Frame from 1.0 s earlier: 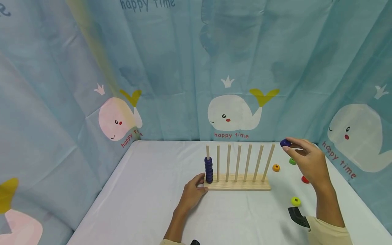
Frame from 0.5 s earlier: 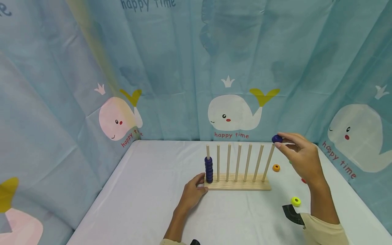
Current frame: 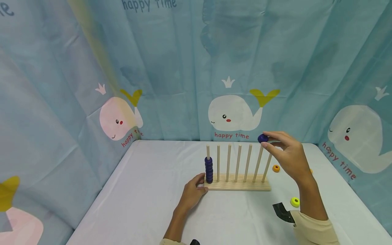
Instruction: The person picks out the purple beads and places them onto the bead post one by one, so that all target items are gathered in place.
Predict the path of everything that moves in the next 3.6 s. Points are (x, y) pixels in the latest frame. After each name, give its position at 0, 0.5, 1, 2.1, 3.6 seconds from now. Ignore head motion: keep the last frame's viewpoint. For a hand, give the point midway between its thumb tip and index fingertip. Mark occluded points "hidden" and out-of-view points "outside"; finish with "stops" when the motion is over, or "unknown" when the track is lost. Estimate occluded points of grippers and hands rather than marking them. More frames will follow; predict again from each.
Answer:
purple bead: (263, 139) (247, 137) (234, 138) (212, 145) (209, 156)
right hand: (261, 140) (245, 140) (231, 140) (208, 146) (213, 145)

